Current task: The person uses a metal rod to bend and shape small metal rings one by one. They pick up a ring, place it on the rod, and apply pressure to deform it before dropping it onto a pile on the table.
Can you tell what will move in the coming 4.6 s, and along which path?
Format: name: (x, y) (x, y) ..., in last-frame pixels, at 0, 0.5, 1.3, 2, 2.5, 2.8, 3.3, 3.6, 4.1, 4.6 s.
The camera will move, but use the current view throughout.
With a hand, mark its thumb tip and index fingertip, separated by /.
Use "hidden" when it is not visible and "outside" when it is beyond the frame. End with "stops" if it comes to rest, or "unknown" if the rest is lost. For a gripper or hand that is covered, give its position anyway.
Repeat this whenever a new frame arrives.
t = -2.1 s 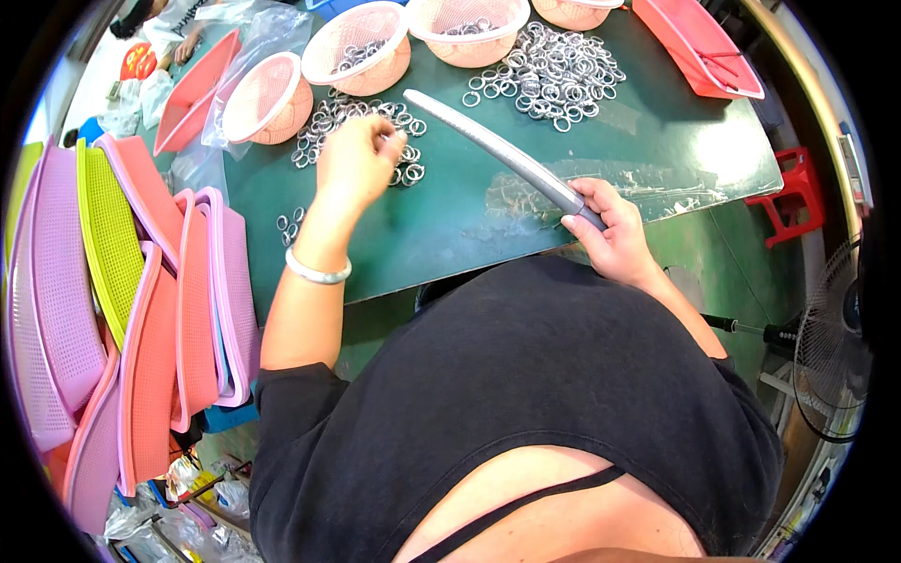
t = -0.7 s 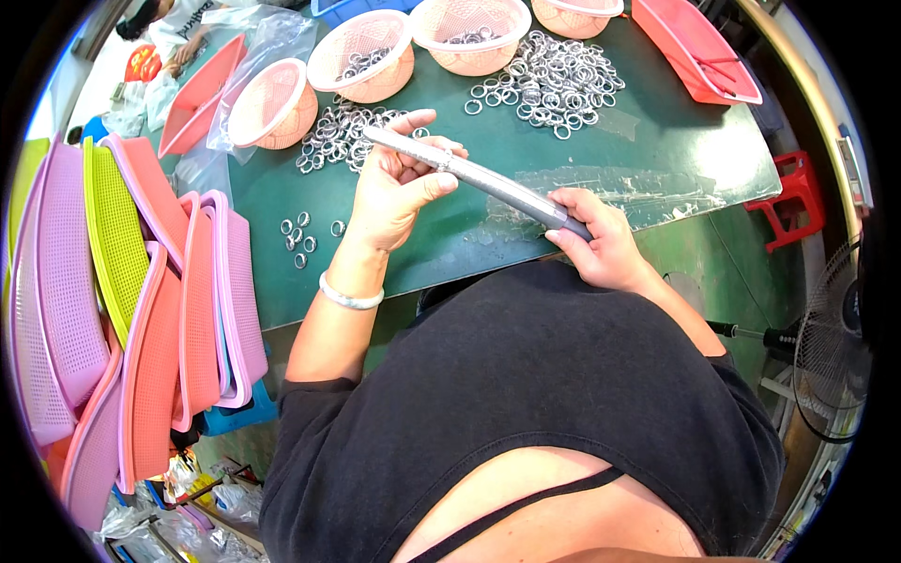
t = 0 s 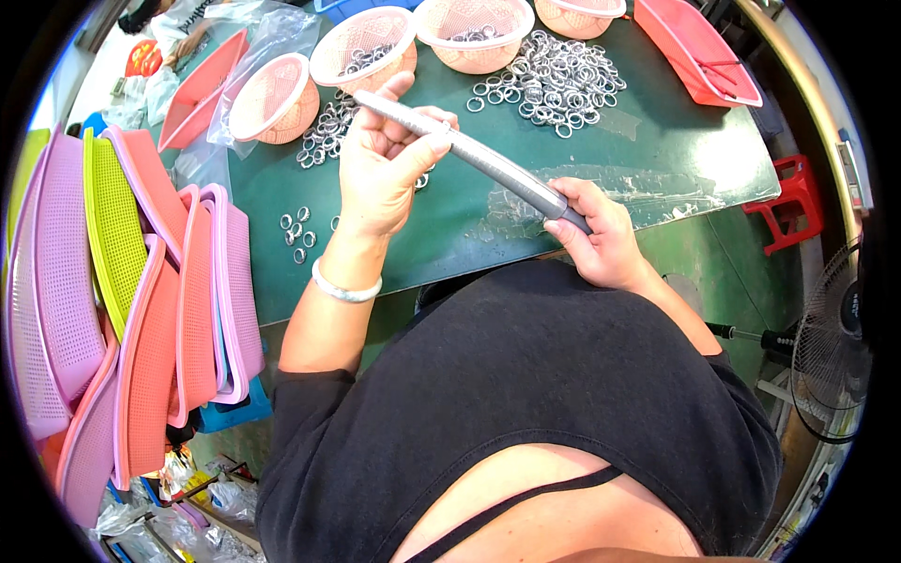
tapered metal rod: (477, 155) (482, 134) (527, 133) (523, 149) (499, 161) (489, 173) (499, 168) (509, 161) (512, 163) (494, 172)
small silver ring: (442, 135) (444, 112) hidden hidden hidden hidden hidden hidden hidden hidden
small silver ring: hidden hidden hidden (405, 85) (457, 136) (453, 154) (326, 65) hidden hidden hidden
left hand: (443, 141)/(412, 78) (439, 109)/(417, 65) (379, 71)/(386, 51) (396, 89)/(406, 76) (453, 148)/(460, 122) (444, 168)/(455, 137) (327, 77)/(329, 62) (376, 88)/(367, 72) (401, 134)/(405, 136) (389, 120)/(406, 114)
right hand: (549, 227)/(552, 189) (556, 213)/(556, 177) (584, 207)/(585, 179) (578, 218)/(578, 191) (564, 227)/(568, 194) (565, 233)/(566, 199) (567, 232)/(568, 199) (571, 228)/(572, 197) (569, 224)/(572, 196) (564, 233)/(565, 202)

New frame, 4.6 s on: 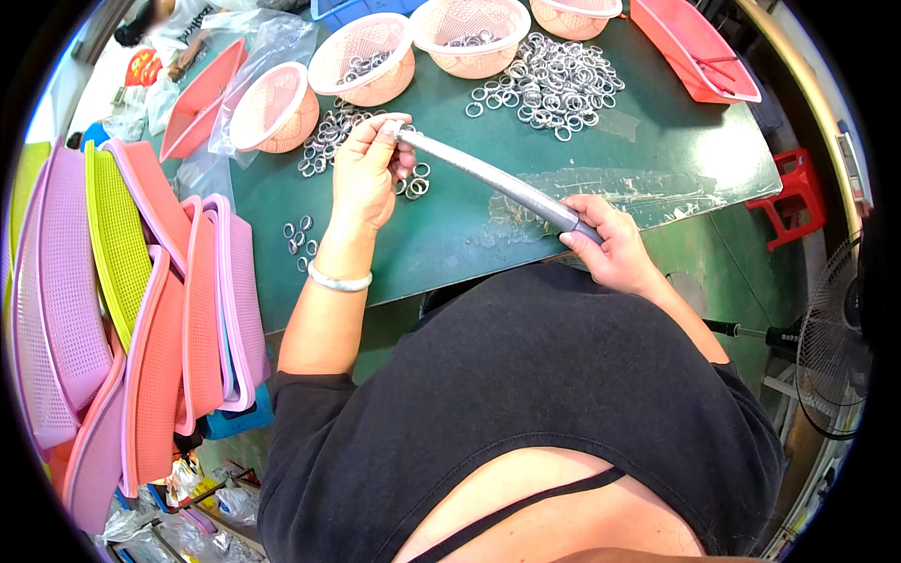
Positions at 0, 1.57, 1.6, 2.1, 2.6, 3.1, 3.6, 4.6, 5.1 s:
tapered metal rod: (496, 177) (484, 192) (484, 192) (513, 163) (512, 164) (509, 171) (502, 181) (496, 184) (485, 186)
small silver ring: (396, 129) (446, 176) (446, 177) (302, 50) hidden hidden hidden hidden hidden
small silver ring: hidden hidden hidden hidden hidden (397, 134) (415, 141) (431, 157) (447, 171)
left hand: (390, 127)/(406, 122) (441, 189)/(454, 164) (442, 187)/(455, 164) (309, 56)/(303, 51) (429, 173)/(409, 168) (396, 133)/(401, 130) (403, 137)/(407, 128) (429, 177)/(433, 139) (448, 185)/(456, 153)

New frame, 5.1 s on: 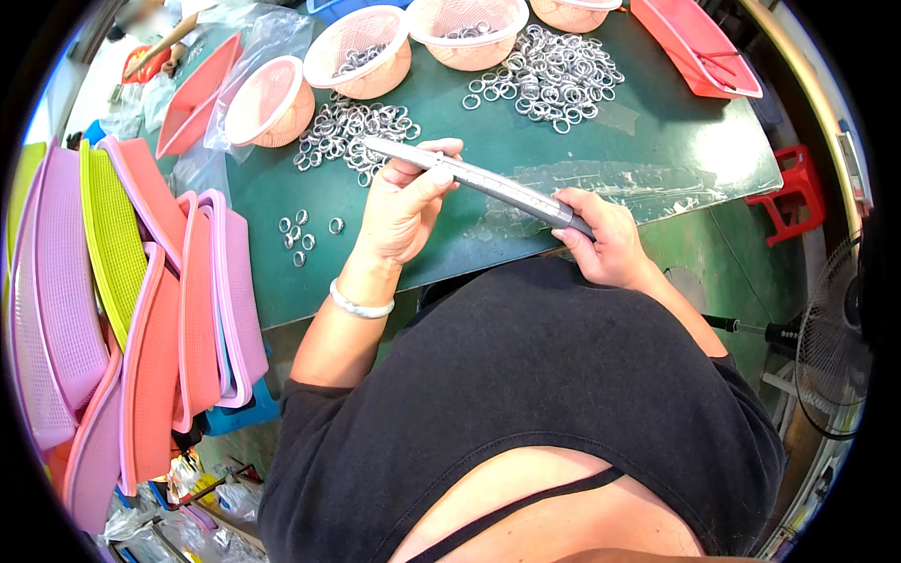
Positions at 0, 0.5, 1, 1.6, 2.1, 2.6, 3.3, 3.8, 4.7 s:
tapered metal rod: (481, 179) (482, 176) (483, 156) (512, 156) (495, 171) (496, 172) (483, 172) (485, 174) (509, 160)
small silver ring: (442, 163) (443, 159) (360, 99) hidden hidden hidden hidden hidden hidden
small silver ring: hidden hidden hidden (412, 182) (383, 119) (406, 133) (439, 152) (455, 161) hidden
left hand: (443, 178)/(452, 146) (438, 172)/(439, 145) (359, 102)/(366, 97) (413, 188)/(403, 167) (385, 129)/(390, 109) (399, 143)/(400, 110) (434, 163)/(442, 138) (448, 167)/(457, 149) (405, 194)/(404, 161)

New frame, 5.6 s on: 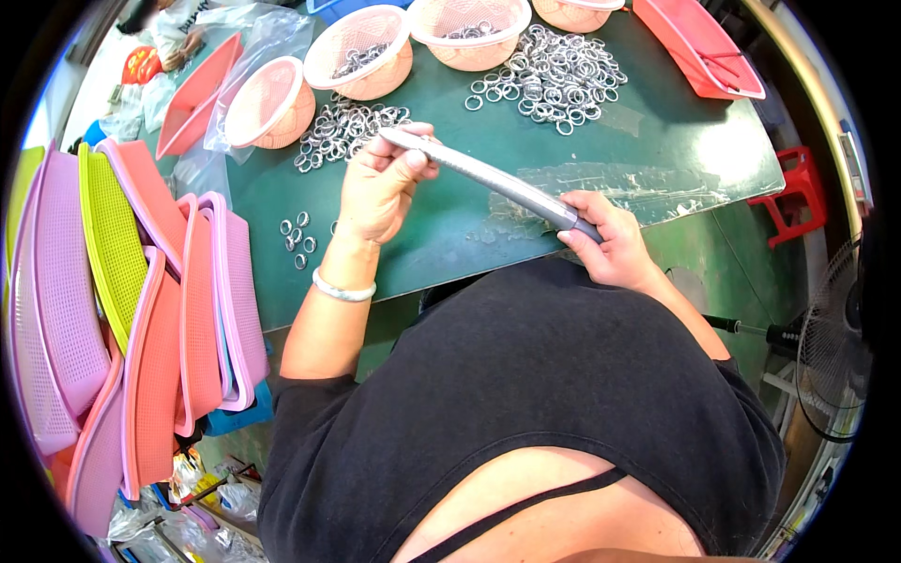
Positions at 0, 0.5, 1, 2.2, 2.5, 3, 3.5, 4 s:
tapered metal rod: (493, 177) (488, 179) (497, 141) (495, 184) (488, 182) (482, 185) (511, 158) (509, 163)
small silver ring: (421, 146) (451, 162) (416, 92) hidden hidden hidden hidden hidden
small silver ring: hidden hidden hidden (384, 143) (425, 158) (447, 171) hidden hidden
left hand: (419, 154)/(426, 128) (447, 174)/(453, 144) (418, 93)/(425, 79) (385, 150)/(370, 118) (430, 174)/(412, 110) (449, 188)/(429, 111) (339, 70)/(317, 57) (397, 174)/(389, 167)

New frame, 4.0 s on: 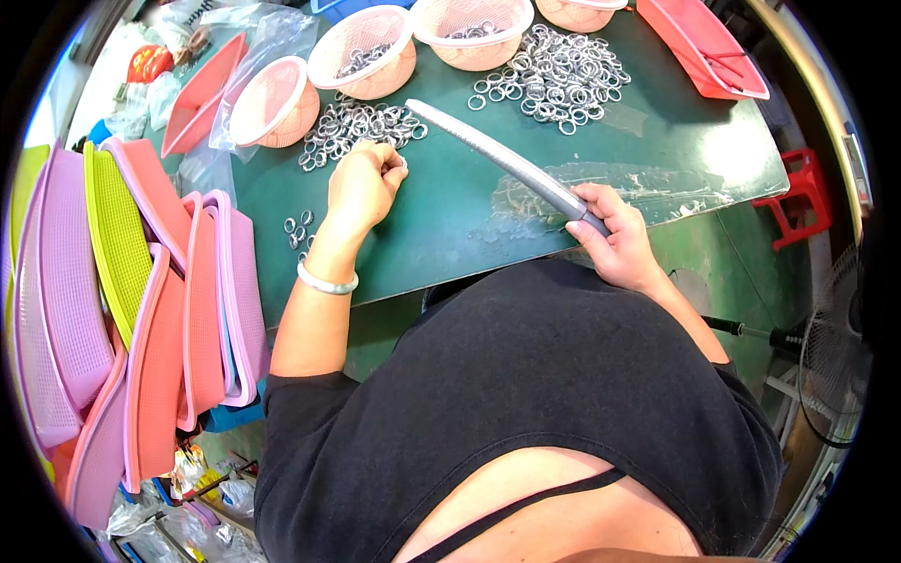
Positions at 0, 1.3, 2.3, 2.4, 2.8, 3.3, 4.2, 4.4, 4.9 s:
tapered metal rod: (512, 162) (483, 175) (514, 156) (513, 158) (501, 174) (500, 173) (496, 176) (497, 176) (511, 158)
small silver ring: (400, 163) (451, 160) hidden hidden hidden hidden hidden hidden hidden
small silver ring: hidden hidden (400, 167) (401, 164) (388, 119) (413, 134) (461, 159) (465, 161) (318, 50)
left hand: (401, 172)/(393, 165) (455, 174)/(431, 117) (402, 176)/(392, 166) (402, 171)/(391, 164) (382, 118)/(397, 118) (410, 137)/(421, 120) (455, 173)/(458, 149) (462, 172)/(463, 153) (327, 50)/(308, 46)

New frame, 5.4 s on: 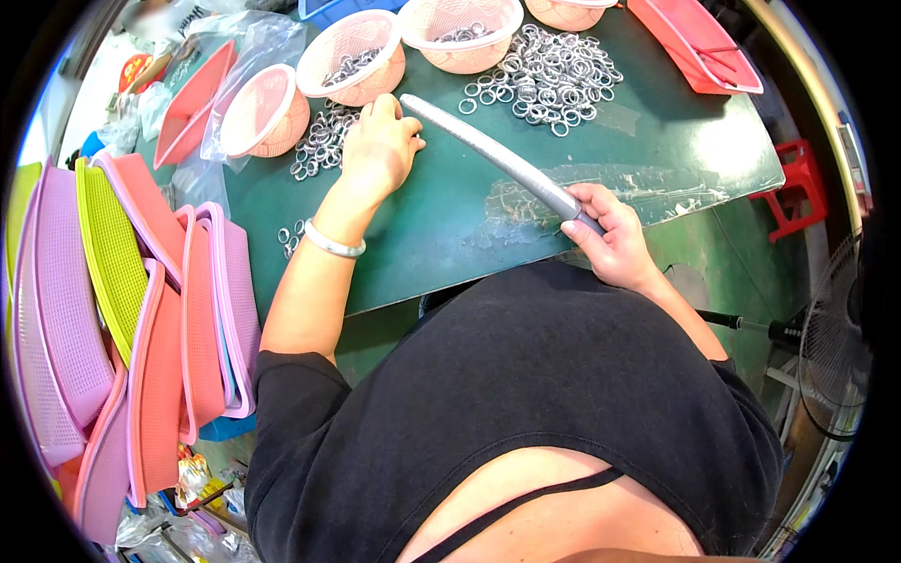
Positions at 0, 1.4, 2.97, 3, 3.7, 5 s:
tapered metal rod: (508, 158) (504, 167) (496, 143) (497, 149) (503, 150) (515, 131)
small silver ring: hidden (402, 112) (351, 61) (318, 45) hidden hidden
pile of silver rings: (335, 139) (335, 139) (335, 139) (335, 139) (362, 143) (425, 183)
left hand: (417, 143)/(418, 121) (394, 115)/(400, 99) (341, 64)/(345, 45) (318, 56)/(321, 39) (363, 108)/(329, 89) (466, 149)/(459, 138)
right hand: (567, 228)/(566, 199) (563, 229)/(564, 198) (559, 219)/(562, 187) (558, 223)/(561, 191) (561, 216)/(560, 189) (568, 209)/(565, 184)

